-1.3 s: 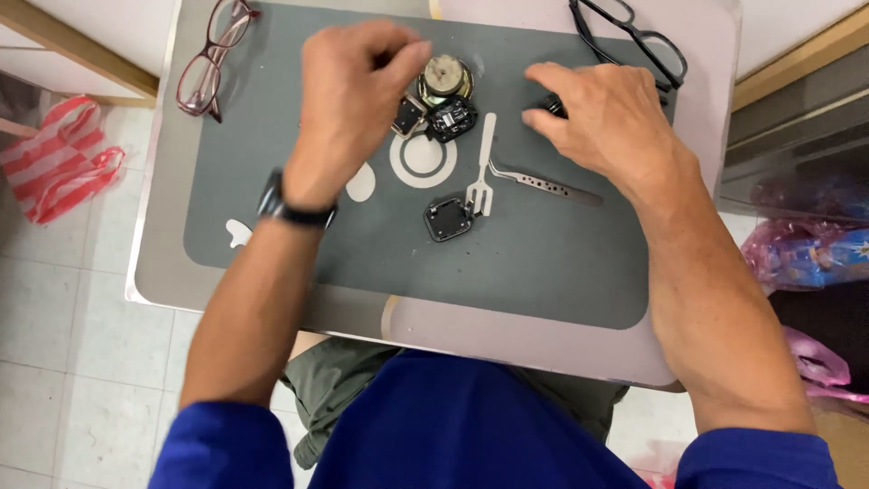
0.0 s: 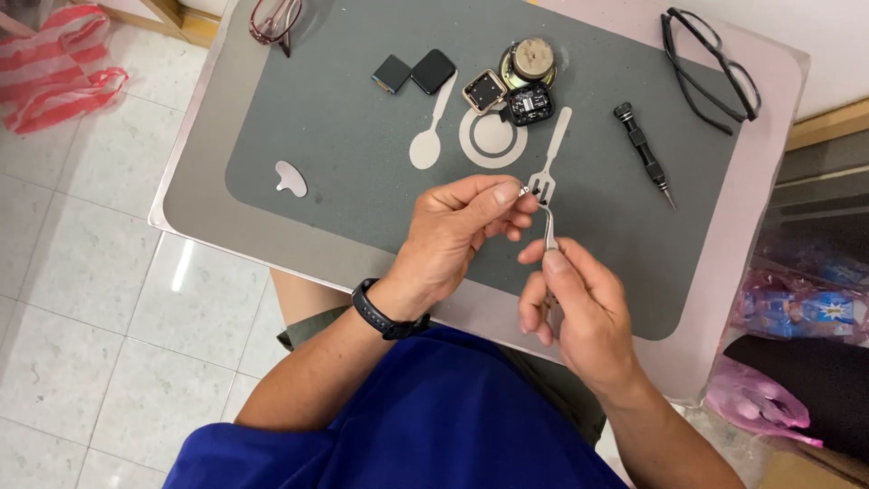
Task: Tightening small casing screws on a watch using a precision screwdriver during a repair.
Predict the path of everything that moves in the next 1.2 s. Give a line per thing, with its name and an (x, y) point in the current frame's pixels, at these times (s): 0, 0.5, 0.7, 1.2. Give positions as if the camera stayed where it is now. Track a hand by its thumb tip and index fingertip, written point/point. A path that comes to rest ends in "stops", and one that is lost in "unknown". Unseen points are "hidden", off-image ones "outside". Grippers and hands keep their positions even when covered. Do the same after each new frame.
curved metal tweezers: (550, 244) (537, 248) stops
right hand: (556, 255)/(520, 257) (542, 254)/(507, 258) stops

